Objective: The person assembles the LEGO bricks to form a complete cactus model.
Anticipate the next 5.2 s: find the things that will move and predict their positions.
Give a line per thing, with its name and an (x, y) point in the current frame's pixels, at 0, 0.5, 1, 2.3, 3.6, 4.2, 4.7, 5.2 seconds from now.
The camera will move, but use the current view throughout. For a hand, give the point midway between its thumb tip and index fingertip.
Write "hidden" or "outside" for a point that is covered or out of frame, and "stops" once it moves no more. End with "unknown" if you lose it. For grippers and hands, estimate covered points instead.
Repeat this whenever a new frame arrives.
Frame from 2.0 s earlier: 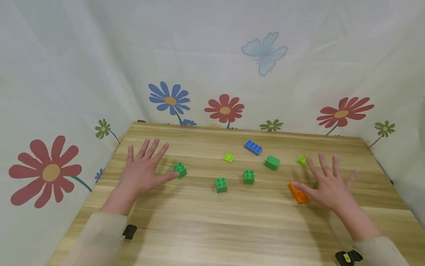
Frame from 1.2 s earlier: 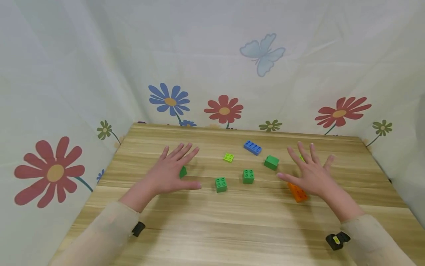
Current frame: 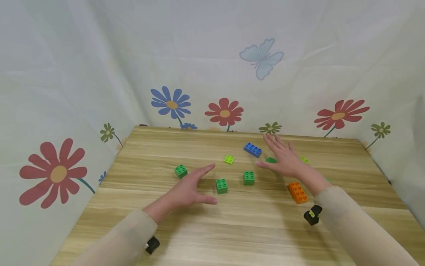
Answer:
blue 2x4 brick: (253, 150) (253, 150) (253, 150) (253, 149) (254, 149) (247, 154) (239, 167) (234, 179)
left hand: (212, 181) (214, 181) (216, 182) (215, 188) stops
right hand: (255, 149) (251, 147) (250, 147) (249, 149) (248, 149) (242, 154) (234, 167) (229, 179)

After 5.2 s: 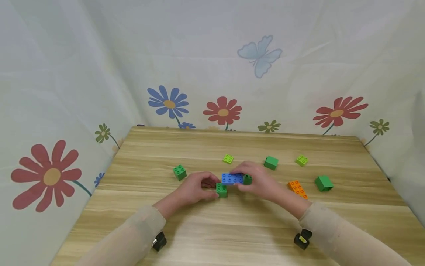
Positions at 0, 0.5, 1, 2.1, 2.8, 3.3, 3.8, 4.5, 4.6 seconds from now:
blue 2x4 brick: (232, 179) (229, 184) stops
right hand: (228, 178) (224, 183) stops

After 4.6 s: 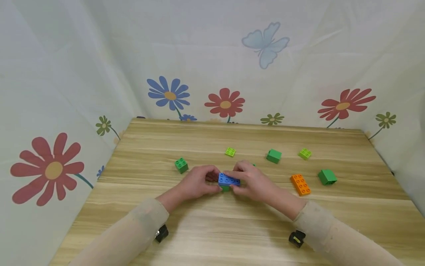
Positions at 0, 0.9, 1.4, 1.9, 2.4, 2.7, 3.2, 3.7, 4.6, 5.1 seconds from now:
right hand: (223, 179) (224, 179) (222, 180) (222, 179) (222, 180) (221, 180) (221, 180) (226, 179) (245, 175) (263, 169)

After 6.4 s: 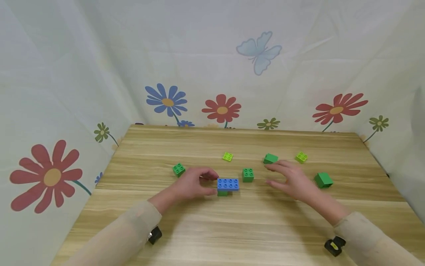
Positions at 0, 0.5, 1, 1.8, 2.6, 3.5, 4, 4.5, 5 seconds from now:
lime green 2x2 brick: (228, 157) (228, 157) (228, 157) (228, 157) (227, 156) (229, 155) (227, 165) (223, 177) (223, 181)
right hand: (260, 173) (249, 174) (241, 167) (228, 155) (222, 156) (224, 155) (224, 166) (220, 177) (219, 182)

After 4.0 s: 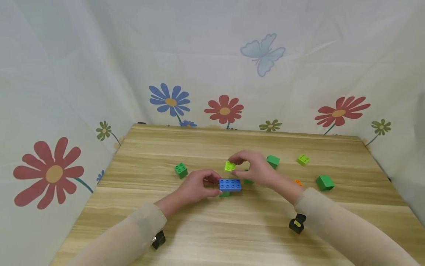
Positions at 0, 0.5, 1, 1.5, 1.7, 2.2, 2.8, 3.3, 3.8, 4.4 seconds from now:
lime green 2x2 brick: (230, 166) (226, 177) (226, 181) stops
right hand: (226, 166) (222, 177) (221, 182) (221, 184) (221, 184) (221, 185) (224, 184) (230, 183) (238, 182) (264, 179)

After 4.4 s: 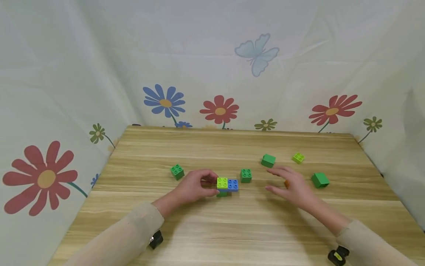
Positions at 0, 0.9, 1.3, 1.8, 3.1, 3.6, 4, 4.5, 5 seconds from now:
orange 2x4 brick: (287, 183) (287, 183) (287, 183) (295, 187) (294, 186) (291, 187) (291, 188) (286, 182) (265, 176)
right hand: (261, 178) (289, 184) (293, 186) (290, 189) (289, 186) (290, 185) (288, 187) (283, 182) (262, 176)

